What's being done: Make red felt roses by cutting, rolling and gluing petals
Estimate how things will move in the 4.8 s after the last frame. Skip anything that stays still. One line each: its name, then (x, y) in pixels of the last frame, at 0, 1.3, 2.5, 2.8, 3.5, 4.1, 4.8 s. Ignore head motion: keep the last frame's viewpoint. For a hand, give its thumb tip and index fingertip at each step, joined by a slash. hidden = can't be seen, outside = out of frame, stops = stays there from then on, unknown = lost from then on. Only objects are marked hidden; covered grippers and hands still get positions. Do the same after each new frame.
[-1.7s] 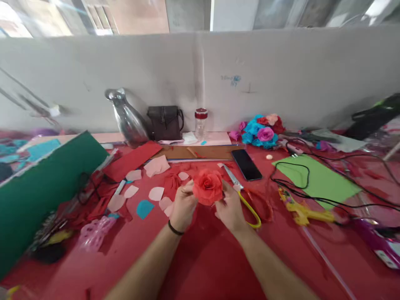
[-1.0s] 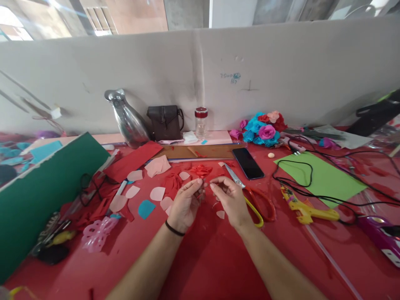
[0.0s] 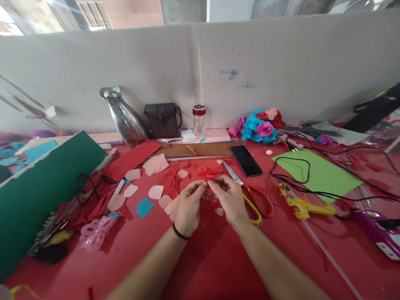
red felt rose on a thin stem: (208, 175) (198, 175) (199, 180) (203, 188) (204, 183) (200, 174) (197, 179)
right hand: (209, 181)/(211, 184) (211, 183)/(211, 184) (208, 185)/(209, 184) (214, 182)/(209, 180) (233, 171)/(224, 173) (202, 189)/(200, 189) (211, 182)/(211, 187)

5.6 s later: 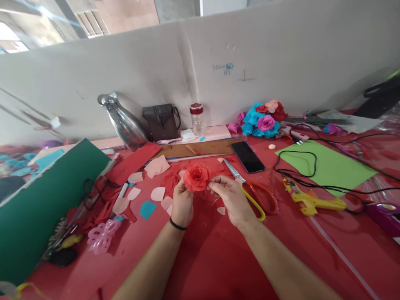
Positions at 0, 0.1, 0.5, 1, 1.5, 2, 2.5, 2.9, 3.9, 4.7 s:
red felt rose on a thin stem: (197, 177) (197, 177) (199, 179) (200, 180) (197, 178) (198, 178) (196, 175) (194, 176) (194, 174) (191, 168)
right hand: (209, 184)/(210, 188) (209, 184)/(210, 188) (212, 182)/(211, 185) (216, 179)/(215, 185) (210, 185)/(210, 186) (208, 188)/(210, 189) (210, 189)/(207, 188) (208, 187)/(207, 189) (213, 183)/(212, 188) (202, 186)/(202, 185)

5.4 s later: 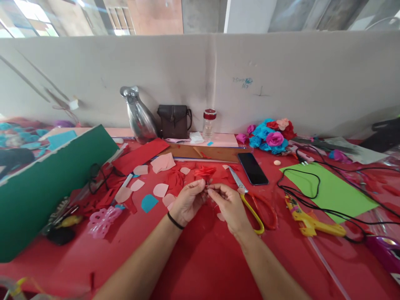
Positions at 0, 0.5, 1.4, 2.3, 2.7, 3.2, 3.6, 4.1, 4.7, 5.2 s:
red felt rose on a thin stem: (204, 173) (204, 174) (211, 178) (211, 179) (212, 179) (210, 179) (206, 175) (207, 185) (203, 180) (194, 169)
left hand: (207, 183)/(204, 188) (211, 184)/(208, 188) (214, 187)/(212, 191) (214, 188)/(215, 196) (215, 190)/(215, 197) (213, 190)/(213, 194) (211, 185)/(212, 189) (200, 189)/(207, 189) (197, 188)/(203, 185) (200, 177)/(198, 179)
right hand: (208, 190)/(206, 189) (208, 191)/(207, 192) (214, 185)/(214, 186) (215, 186)/(217, 189) (215, 186)/(217, 189) (212, 189)/(212, 187) (223, 183)/(222, 186) (228, 179)/(222, 189) (225, 181)/(223, 180) (217, 184)/(213, 188)

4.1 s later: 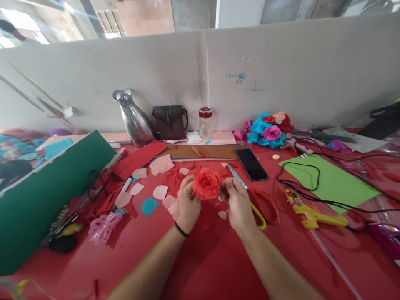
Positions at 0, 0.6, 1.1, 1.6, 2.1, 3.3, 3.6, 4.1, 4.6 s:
red felt rose on a thin stem: (206, 184) (202, 179) (191, 169) (202, 172) (209, 181) (211, 183) (205, 183) (211, 193) (210, 192)
left hand: (200, 189)/(206, 189) (197, 188)/(202, 184) (198, 177)/(196, 179) (207, 183)/(208, 185) (208, 189)/(206, 198) (206, 191)/(205, 200) (208, 190)/(206, 192) (213, 195)/(210, 199) (208, 192)/(209, 197)
right hand: (227, 176)/(222, 188) (224, 179)/(222, 178) (215, 183)/(212, 187) (208, 190)/(204, 191) (213, 191)/(209, 189) unknown

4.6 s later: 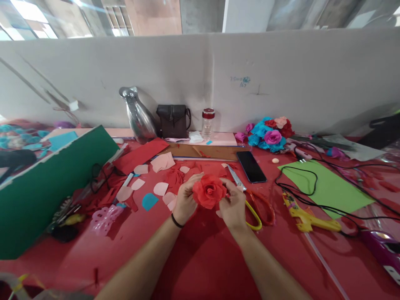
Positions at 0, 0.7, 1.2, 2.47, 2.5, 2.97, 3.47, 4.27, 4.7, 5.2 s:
red felt rose on a thin stem: (209, 191) (211, 188) (213, 190) (209, 185) (208, 184) (208, 183) (200, 179) (222, 174) (222, 178) (226, 172)
left hand: (207, 191)/(208, 195) (204, 184)/(210, 185) (205, 186)/(211, 187) (206, 190)/(210, 187) (206, 190)/(210, 187) (208, 188)/(211, 184) (206, 184)/(202, 182) (214, 188)/(213, 187) (213, 191)/(214, 191) (215, 188)/(215, 195)
right hand: (217, 188)/(212, 185) (215, 193)/(215, 186) (217, 192)/(214, 188) (217, 197)/(212, 182) (216, 197)/(211, 183) (228, 193)/(224, 177) (216, 182)/(212, 185) (217, 183)/(214, 185) (218, 186)/(215, 182) (217, 182)/(218, 185)

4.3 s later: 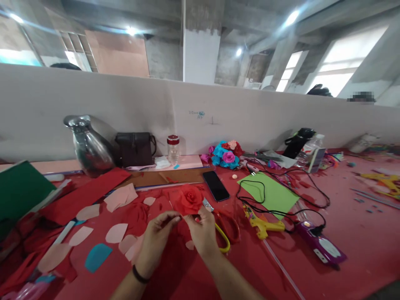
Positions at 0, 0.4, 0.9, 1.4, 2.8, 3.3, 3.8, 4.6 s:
red felt rose on a thin stem: (189, 201) (190, 206) (193, 199) (182, 204) (181, 207) (181, 211) (180, 208) (174, 209)
left hand: (183, 219)/(181, 217) (182, 222)/(182, 221) (182, 219)/(183, 227) (177, 214)/(176, 217) (179, 216)/(179, 216) (176, 221)/(176, 231) (175, 219)/(178, 226) (172, 217)/(173, 215)
right hand: (184, 212)/(182, 215) (186, 215)/(183, 211) (184, 211)/(186, 214) (180, 217)/(185, 218) (179, 218)/(180, 221) (184, 222)/(178, 222) (182, 221)/(177, 221) (187, 211)/(184, 220)

